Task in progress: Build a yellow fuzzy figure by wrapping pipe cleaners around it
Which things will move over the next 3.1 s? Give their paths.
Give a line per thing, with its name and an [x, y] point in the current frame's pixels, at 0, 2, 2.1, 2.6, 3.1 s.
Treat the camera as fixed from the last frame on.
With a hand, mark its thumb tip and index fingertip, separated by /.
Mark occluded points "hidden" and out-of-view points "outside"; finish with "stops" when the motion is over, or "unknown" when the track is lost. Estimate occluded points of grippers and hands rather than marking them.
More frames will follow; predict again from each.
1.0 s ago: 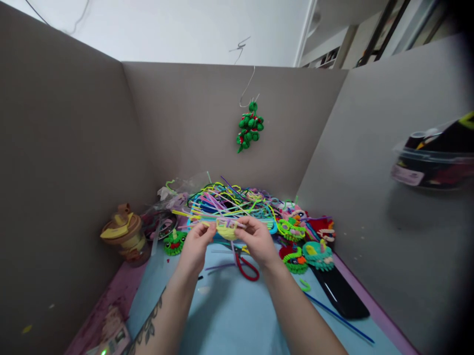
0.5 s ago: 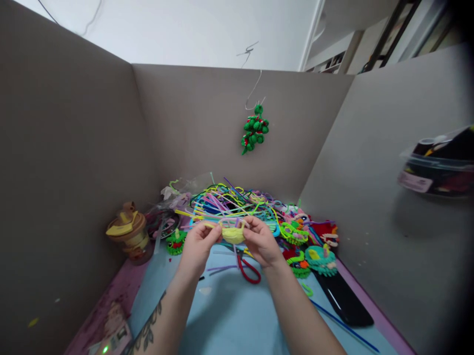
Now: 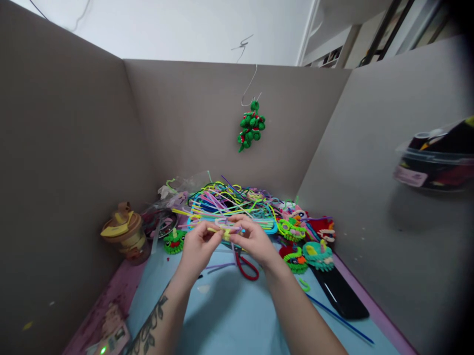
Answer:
yellow fuzzy pipe cleaner figure: [227, 231] [259, 207] [265, 209] [267, 206] [250, 212]
left hand: [223, 231]/[220, 233] [234, 310]/[266, 298] [164, 229]/[174, 224] [119, 217]/[124, 212] [125, 218]/[117, 217]
right hand: [228, 236]/[229, 233] [267, 212]/[268, 205] [271, 210]/[272, 203] [274, 208]/[275, 202] [260, 213]/[261, 210]

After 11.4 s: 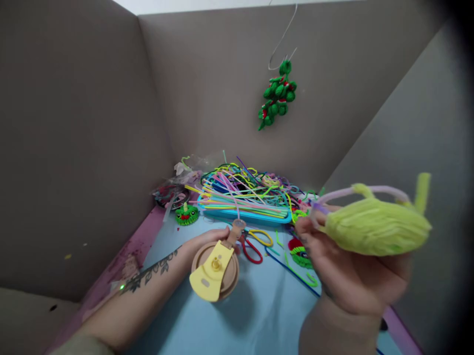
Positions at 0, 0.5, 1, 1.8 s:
yellow fuzzy pipe cleaner figure: [374, 224] [386, 229] [373, 233] [372, 233]
left hand: [234, 230]/[239, 238] [240, 241]/[244, 240] [219, 268]/[230, 269] [214, 264]/[219, 265]
right hand: [397, 228]/[375, 201] [407, 234]/[378, 203] stops

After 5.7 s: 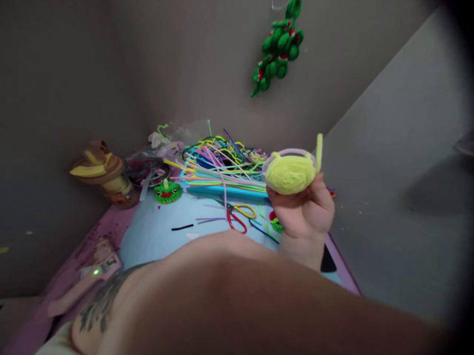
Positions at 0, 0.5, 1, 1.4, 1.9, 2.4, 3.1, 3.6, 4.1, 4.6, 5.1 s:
yellow fuzzy pipe cleaner figure: [290, 173] [278, 172] [250, 177] [230, 182] [232, 189] [236, 190] [236, 191] [231, 178] [231, 172] [236, 174] [238, 173]
right hand: [314, 169]/[309, 162] [304, 170]/[295, 163] [267, 174]/[262, 172] [237, 179]/[235, 184] [235, 186]/[233, 191] [239, 185]/[235, 190] [242, 188]/[238, 197] [235, 192]/[234, 183] [234, 186]/[232, 185] [233, 187]/[234, 185] [235, 186]/[235, 189]

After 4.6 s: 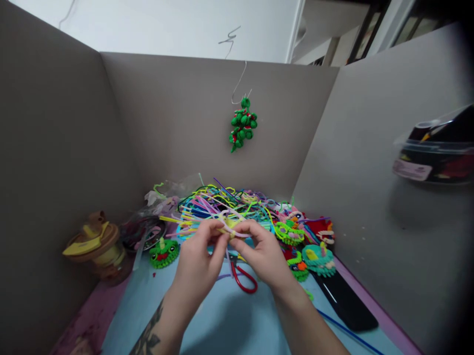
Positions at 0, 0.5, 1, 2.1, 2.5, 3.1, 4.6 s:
left hand: [227, 236]/[226, 228] [226, 237]/[229, 231] [228, 235]/[236, 230] [230, 234]/[235, 232] [229, 231]/[232, 232] [228, 230]/[232, 231] [221, 228]/[224, 232]
right hand: [231, 239]/[232, 236] [233, 237]/[234, 240] [233, 239]/[235, 241] [244, 232]/[242, 237] [243, 229]/[238, 235] [239, 235]/[234, 238] [246, 233]/[244, 241]

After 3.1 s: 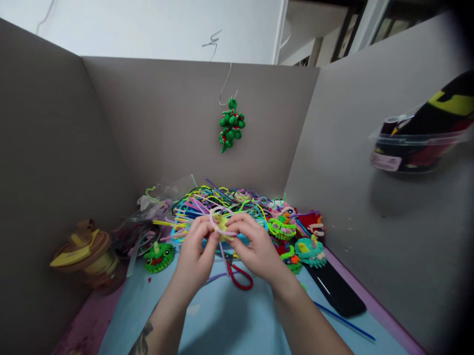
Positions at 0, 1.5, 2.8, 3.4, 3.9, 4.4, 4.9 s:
yellow fuzzy pipe cleaner figure: [223, 223] [228, 221] [229, 220] [224, 281] [230, 284] [227, 290] [227, 291]
left hand: [219, 230]/[222, 231] [211, 229]/[215, 232] [209, 229]/[205, 213] [215, 277]/[216, 264] [218, 287]/[218, 272] [223, 290]/[215, 268] [229, 299]/[217, 275]
right hand: [230, 234]/[225, 238] [236, 231]/[234, 240] [241, 225]/[241, 222] [235, 274]/[229, 270] [235, 281]/[228, 276] [235, 286]/[229, 271] [233, 288]/[230, 274]

